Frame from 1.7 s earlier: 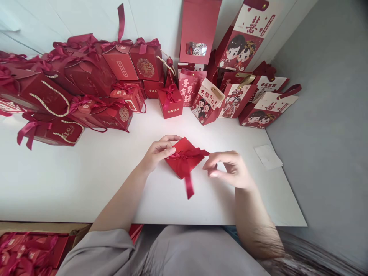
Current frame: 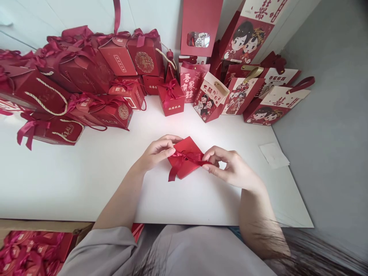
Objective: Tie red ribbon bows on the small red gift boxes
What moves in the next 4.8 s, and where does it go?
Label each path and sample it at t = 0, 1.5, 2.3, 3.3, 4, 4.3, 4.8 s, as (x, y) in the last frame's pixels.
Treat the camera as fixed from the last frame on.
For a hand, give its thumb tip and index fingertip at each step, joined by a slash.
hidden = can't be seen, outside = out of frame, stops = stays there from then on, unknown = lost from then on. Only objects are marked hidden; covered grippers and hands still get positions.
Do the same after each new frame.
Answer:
left hand: (175, 150)/(171, 157) (176, 143)/(182, 151) (175, 143)/(182, 151) (176, 143)/(183, 152) (176, 144)/(181, 153) (176, 144)/(182, 152) (176, 142)/(176, 159)
right hand: (205, 167)/(205, 165) (194, 157)/(192, 159) (197, 161)/(197, 161) (195, 158)/(195, 163) (195, 159)/(197, 163) (197, 158)/(201, 164) (198, 161)/(203, 169)

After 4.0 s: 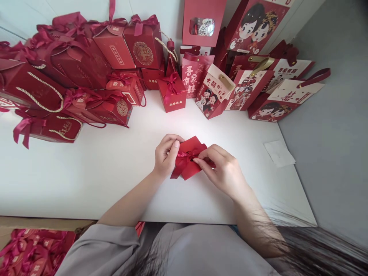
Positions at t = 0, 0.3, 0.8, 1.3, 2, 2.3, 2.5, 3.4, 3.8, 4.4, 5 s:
left hand: (177, 142)/(183, 152) (178, 142)/(184, 151) (178, 140)/(178, 157) (177, 141)/(178, 157) (179, 142)/(180, 158) (178, 143)/(187, 152) (177, 141)/(184, 153) (177, 140)/(173, 154) (178, 140)/(177, 153) stops
right hand: (198, 158)/(200, 162) (200, 157)/(204, 164) (201, 161)/(206, 169) (199, 161)/(202, 164) (203, 165)/(208, 174) (204, 166)/(202, 173) (204, 164)/(197, 166) (202, 171)/(205, 174) (203, 173)/(211, 179) (211, 152)/(213, 162) (196, 160)/(199, 167)

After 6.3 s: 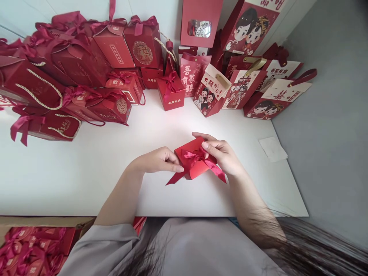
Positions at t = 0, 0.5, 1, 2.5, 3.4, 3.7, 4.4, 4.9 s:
small red gift box with ribbon bow: (195, 158) (193, 157) (193, 159) (193, 160) (192, 166) (194, 154) (199, 153) (199, 154)
left hand: (184, 171)/(176, 176) (180, 158)/(175, 169) (180, 168)/(176, 174) (184, 157)/(183, 154) (175, 178)/(166, 181) (179, 151)/(169, 168) (188, 155)/(184, 162) (189, 161)/(182, 159)
right hand: (201, 143)/(205, 158) (200, 147)/(205, 158) (201, 148)/(207, 162) (200, 151)/(206, 162) (200, 154)/(202, 165) (203, 146)/(205, 156) (204, 144)/(210, 155) (204, 143)/(209, 154)

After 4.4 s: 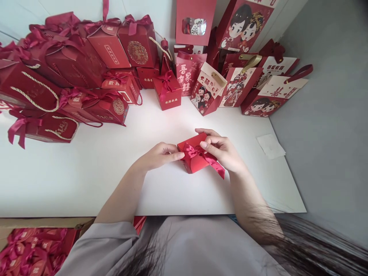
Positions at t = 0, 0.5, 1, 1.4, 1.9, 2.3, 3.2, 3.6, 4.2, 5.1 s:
small red gift box with ribbon bow: (195, 153) (196, 153) (196, 154) (195, 153) (192, 152) (192, 152) (185, 164) (181, 160) (178, 155) (178, 156)
left hand: (185, 155)/(182, 161) (186, 160)/(180, 159) (186, 161)/(182, 164) (182, 159)/(177, 161) (175, 155)/(168, 157) (174, 153)/(165, 157) (176, 163)/(172, 165) (172, 156)/(170, 163) (173, 145)/(166, 155) (171, 146)/(165, 155)
right hand: (200, 143)/(207, 154) (201, 142)/(206, 153) (200, 142)/(210, 155) (200, 142)/(207, 156) (198, 144)/(206, 157) (197, 144)/(204, 155) (203, 156)/(211, 168) (199, 174)/(199, 178) (196, 165)/(206, 170) (206, 156)/(210, 163)

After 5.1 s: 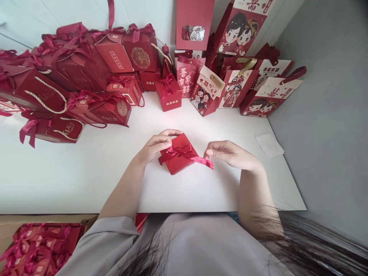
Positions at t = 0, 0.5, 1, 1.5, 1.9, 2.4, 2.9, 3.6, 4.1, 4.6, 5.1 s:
small red gift box with ribbon bow: (179, 154) (180, 157) (179, 155) (179, 154) (179, 154) (180, 154) (180, 152) (180, 151) (184, 137) (184, 130) (187, 124)
left hand: (172, 144)/(167, 153) (177, 148)/(171, 157) (177, 145)/(171, 154) (174, 145)/(167, 153) (173, 146)/(166, 151) (170, 139)/(170, 149) (182, 148)/(179, 147) (168, 171)/(170, 132) (181, 150)/(172, 122) unknown
right hand: (205, 153)/(209, 160) (192, 148)/(193, 153) (190, 150)/(194, 159) (190, 150)/(193, 159) (190, 151)/(192, 160) (193, 144)/(193, 156) (194, 141)/(190, 153) (195, 170)/(189, 129) (186, 153)/(194, 119) (186, 145)/(194, 116) unknown

